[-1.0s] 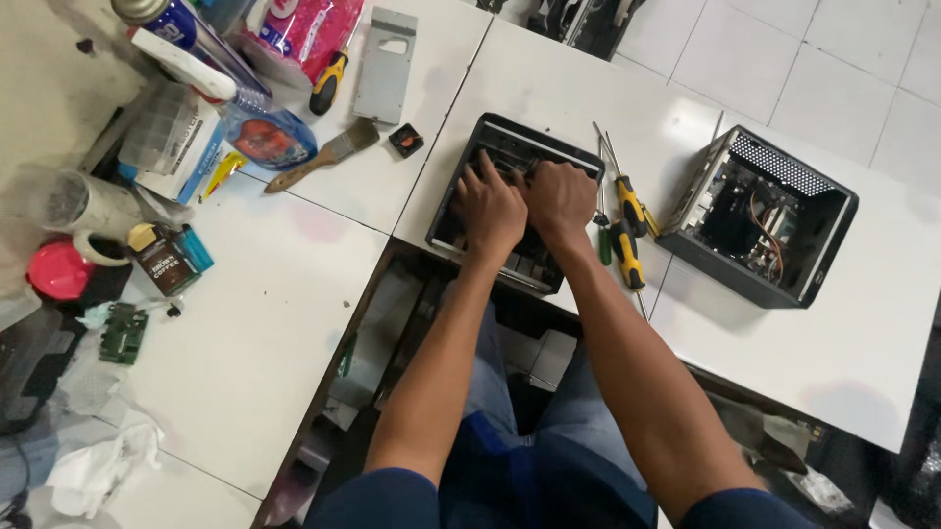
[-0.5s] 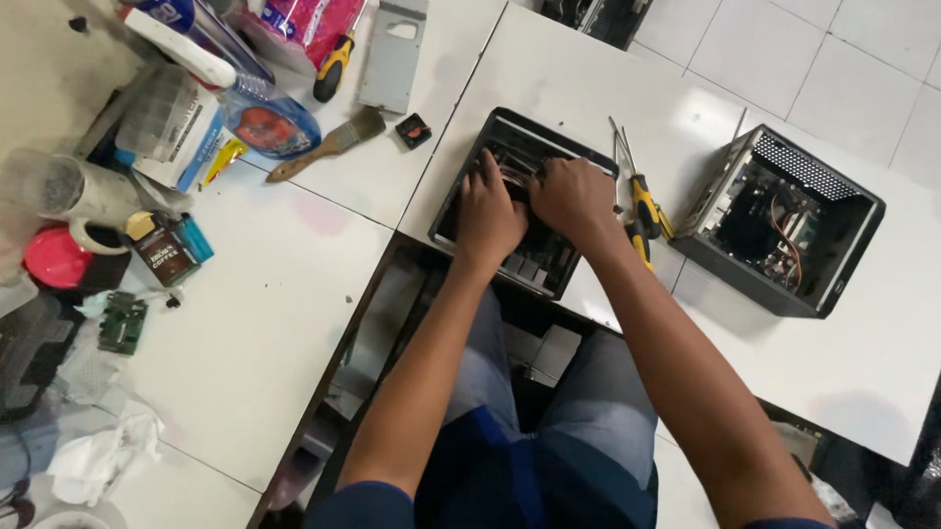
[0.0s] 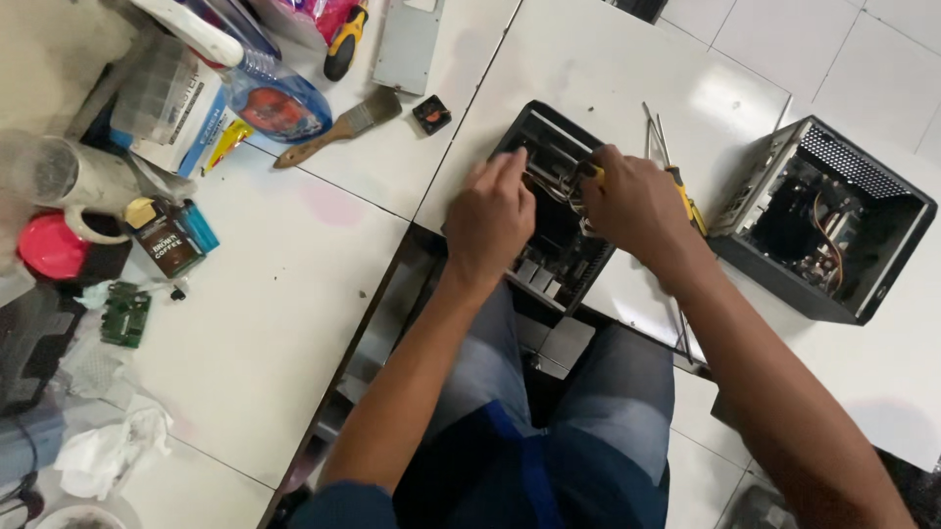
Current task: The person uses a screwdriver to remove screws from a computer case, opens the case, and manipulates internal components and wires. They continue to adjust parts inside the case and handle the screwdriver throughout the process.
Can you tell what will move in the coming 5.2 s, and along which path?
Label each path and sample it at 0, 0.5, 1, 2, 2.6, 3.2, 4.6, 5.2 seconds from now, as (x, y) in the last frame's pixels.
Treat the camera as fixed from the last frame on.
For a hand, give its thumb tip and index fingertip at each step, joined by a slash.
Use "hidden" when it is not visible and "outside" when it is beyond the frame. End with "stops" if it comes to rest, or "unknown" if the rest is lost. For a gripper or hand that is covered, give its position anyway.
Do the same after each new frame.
open black computer case with blue port: (547, 209) (556, 201) (563, 192) (551, 221) (550, 241) (550, 234) (544, 228) (547, 224)
yellow and black screwdriver: (594, 173) (538, 234) (528, 260) (586, 207) (587, 169) (581, 164) hidden hidden
left hand: (519, 185)/(521, 147) (491, 232)/(476, 183) (459, 172)/(460, 148) (511, 148)/(519, 129) (536, 115)/(528, 141) (519, 149)/(500, 162) (521, 144)/(502, 154) (516, 143)/(505, 154)
right hand: (585, 186)/(597, 168) (541, 245)/(540, 218) (529, 269)/(521, 246) (572, 218)/(564, 192) (589, 182)/(586, 167) (577, 179)/(582, 164) (578, 190)/(578, 183) (548, 196)/(554, 191)

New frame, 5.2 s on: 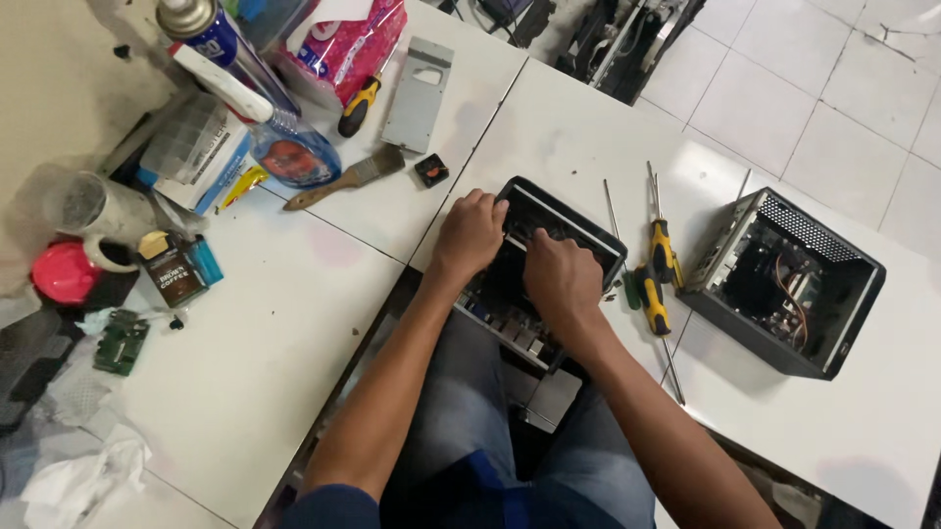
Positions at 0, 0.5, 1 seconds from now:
yellow and black screwdriver: hidden (707, 317) (810, 396)
right hand: (533, 247)/(539, 243) (712, 333)/(714, 317) (806, 391)/(836, 402)

